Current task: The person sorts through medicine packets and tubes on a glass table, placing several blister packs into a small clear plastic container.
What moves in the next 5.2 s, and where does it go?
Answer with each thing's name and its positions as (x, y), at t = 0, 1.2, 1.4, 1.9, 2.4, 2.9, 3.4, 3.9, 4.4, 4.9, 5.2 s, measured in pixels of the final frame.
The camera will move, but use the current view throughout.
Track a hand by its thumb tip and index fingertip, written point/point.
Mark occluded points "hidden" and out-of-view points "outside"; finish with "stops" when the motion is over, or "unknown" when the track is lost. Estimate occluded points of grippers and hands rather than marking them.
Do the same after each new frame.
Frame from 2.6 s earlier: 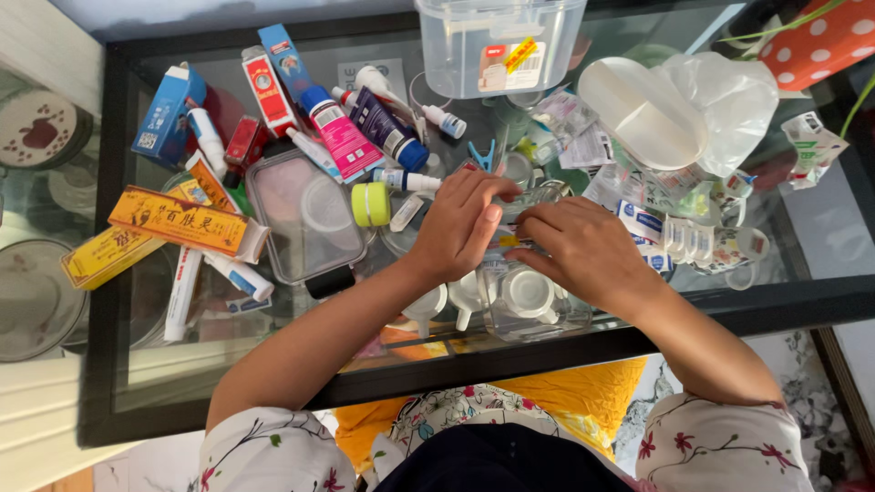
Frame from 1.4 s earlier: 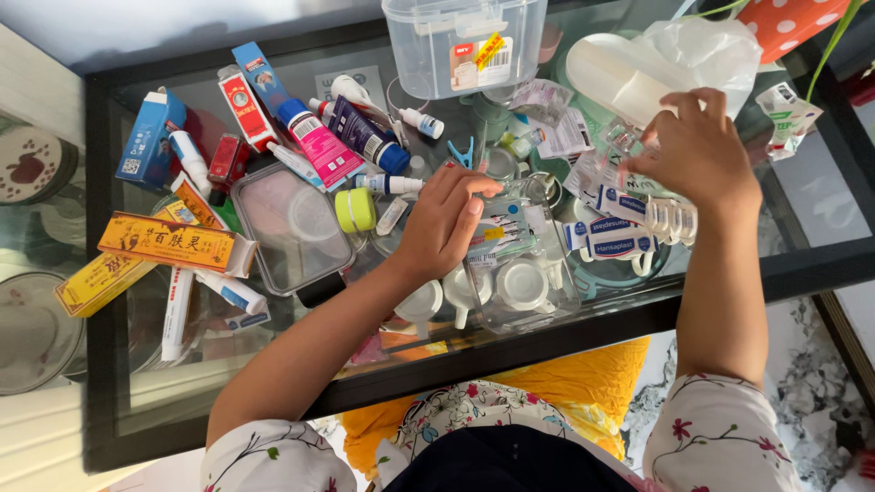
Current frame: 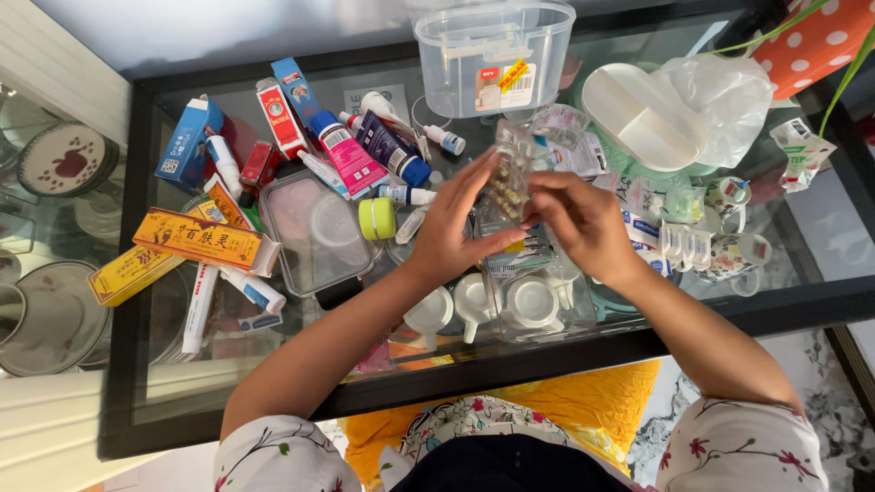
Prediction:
silver capsule blister pack: (509, 175) (524, 230) (523, 229) (524, 229) (541, 206) (524, 234) (524, 240) (530, 207) (517, 216) (515, 222) (514, 224)
left hand: (520, 237)/(495, 157) (510, 253)/(523, 210) (504, 241)/(518, 198) (498, 231)/(519, 207) (494, 220)/(511, 192) (503, 228)/(515, 205) (508, 235)/(522, 213) (496, 220)/(503, 185) (523, 242)/(517, 191) (523, 243)/(527, 203) (514, 243)/(529, 210)
right hand: (541, 198)/(529, 179) (536, 216)/(544, 206) (540, 218)/(545, 210) (590, 187)/(579, 193) (590, 161)/(584, 150) (538, 221)/(541, 201) (545, 209)/(547, 208) (595, 162)/(612, 153) (554, 208)/(543, 195) (541, 218)/(549, 199) (539, 223)/(555, 210)

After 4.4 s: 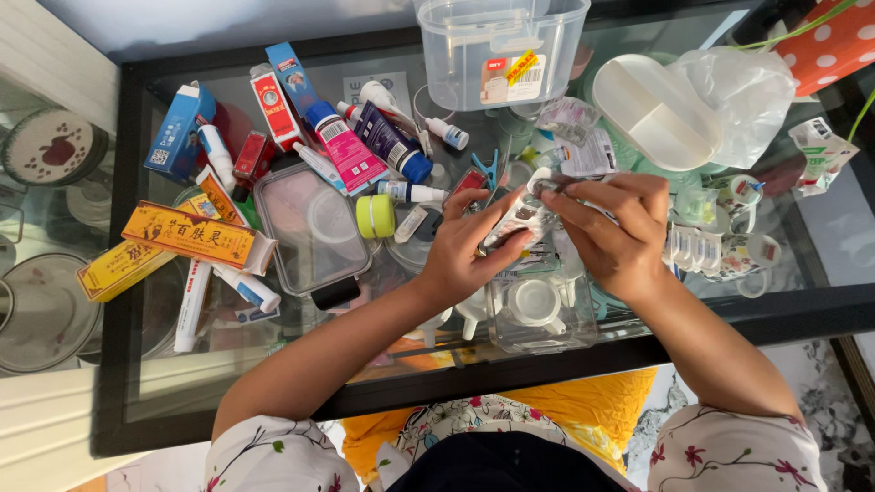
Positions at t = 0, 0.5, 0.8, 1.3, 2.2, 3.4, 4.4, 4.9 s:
silver capsule blister pack: (521, 216) (519, 223) (518, 225) (530, 235) (505, 223) (517, 231) (520, 222) (522, 208)
left hand: (527, 243)/(522, 190) (526, 243)/(532, 203) (518, 243)/(533, 211) (534, 266)/(542, 215) (518, 228)/(518, 208) (519, 230)/(522, 223) (527, 234)/(527, 222) (518, 214)/(516, 186)
right hand: (560, 208)/(549, 195) (546, 219)/(555, 199) (544, 224)/(561, 211) (553, 213)/(570, 203) (556, 239)/(536, 213) (568, 244)/(543, 222) (563, 242)/(544, 217) (560, 210)/(563, 198)

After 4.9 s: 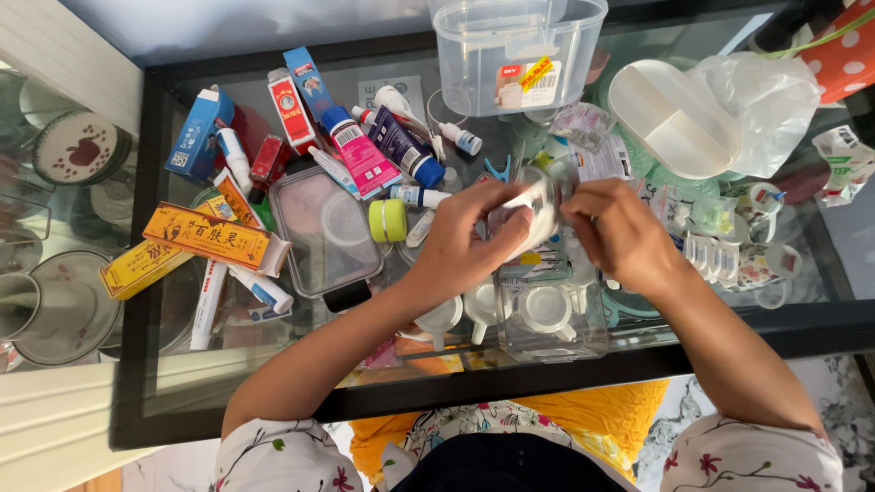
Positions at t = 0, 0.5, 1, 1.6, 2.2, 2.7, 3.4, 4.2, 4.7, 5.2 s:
silver capsule blister pack: (530, 212) (544, 196) (529, 216) (536, 222) (540, 190) (538, 216) (545, 234) (536, 231) (534, 240) (546, 220)
left hand: (527, 218)/(525, 190) (533, 229)/(543, 184) (533, 229)/(545, 205) (544, 238)/(547, 205) (523, 215)/(525, 177) (543, 244)/(554, 186) (528, 246)/(556, 202) (536, 242)/(553, 192) (540, 249)/(556, 193) (532, 229)/(552, 187)
right hand: (569, 214)/(572, 202) (562, 210)/(570, 189) (562, 217)/(563, 191) (564, 210)/(571, 194) (616, 159)/(606, 150) (554, 209)/(567, 189) (627, 149)/(607, 148) (565, 210)/(570, 190) (566, 205)/(574, 195) (624, 160)/(615, 159)

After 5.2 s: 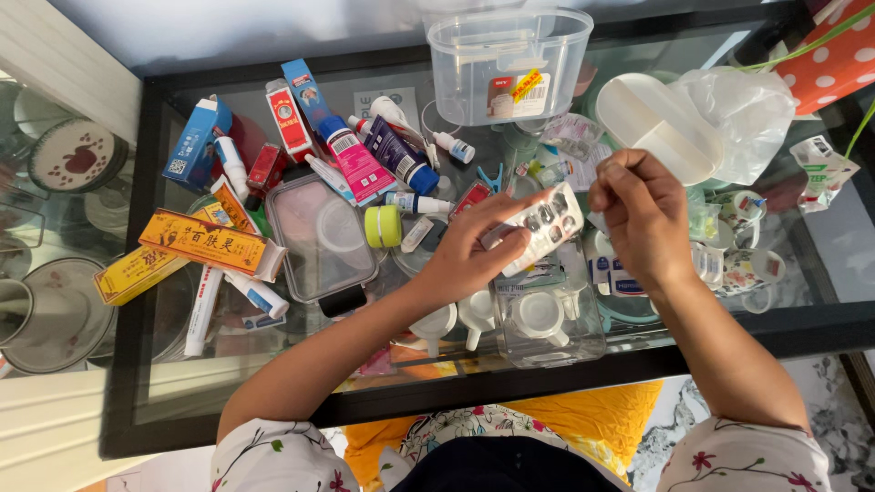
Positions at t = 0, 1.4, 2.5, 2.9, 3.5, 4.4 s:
left hand: (528, 235)/(547, 195) (548, 265)/(560, 202) (537, 250)/(553, 199) (539, 258)/(560, 209) (535, 252)/(556, 205) (541, 257)/(563, 210)
right hand: (616, 170)/(607, 169) (578, 192)/(583, 181) (572, 208)/(577, 192) (573, 213)/(577, 194) (593, 200)/(595, 187) (587, 203)/(596, 193)

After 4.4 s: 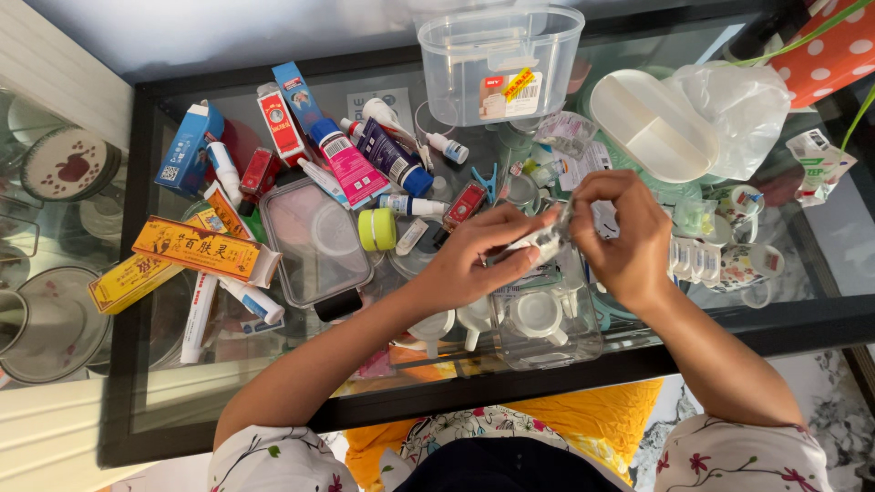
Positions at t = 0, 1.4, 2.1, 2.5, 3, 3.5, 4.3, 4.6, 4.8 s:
silver capsule blister pack: (541, 239) (537, 229) (537, 232) (540, 238) (537, 226) (539, 228) (542, 213) (535, 205) (539, 217)
left hand: (534, 258)/(555, 210) (528, 246)/(543, 197) (535, 255)/(549, 204) (540, 263)/(560, 215) (532, 249)/(544, 200) (536, 255)/(552, 206) (515, 236)/(526, 193) (516, 231)/(518, 188) (525, 243)/(535, 198)
right hand: (580, 202)/(589, 192) (593, 188)/(597, 182) (571, 201)/(582, 191) (579, 210)/(594, 203) (568, 204)/(577, 184) (580, 204)/(584, 193) (652, 134)/(652, 137) (611, 173)/(593, 165) (571, 200)/(588, 172)

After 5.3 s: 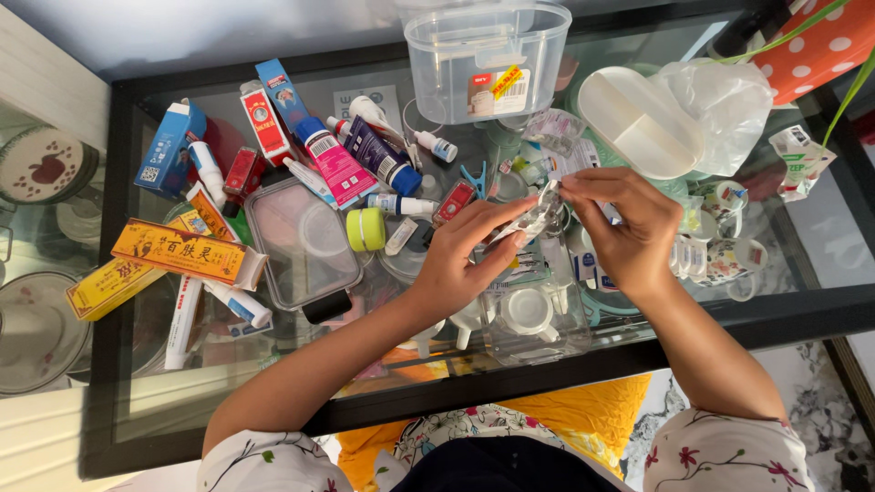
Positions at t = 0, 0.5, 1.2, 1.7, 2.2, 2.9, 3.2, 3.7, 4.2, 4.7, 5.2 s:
silver capsule blister pack: (532, 217) (539, 216) (533, 218) (523, 206) (511, 210) (512, 209) (525, 203) (532, 221) (513, 207) (502, 215) (499, 229)
left hand: (520, 243)/(532, 201) (516, 240)/(526, 195) (521, 241)/(531, 199) (506, 229)/(507, 187) (499, 223)/(506, 181) (494, 218)/(507, 182) (499, 219)/(505, 181) (511, 229)/(515, 190) (498, 220)/(503, 177) (495, 219)/(501, 179) (502, 226)/(514, 188)
right hand: (567, 192)/(571, 184) (647, 127)/(654, 132) (574, 193)/(582, 184) (582, 180)/(593, 176) (551, 218)/(543, 194) (561, 213)/(570, 201) (590, 186)/(592, 185) (695, 118)/(691, 135) (603, 170)/(602, 126) (550, 231)/(526, 211) (538, 240)/(524, 222)

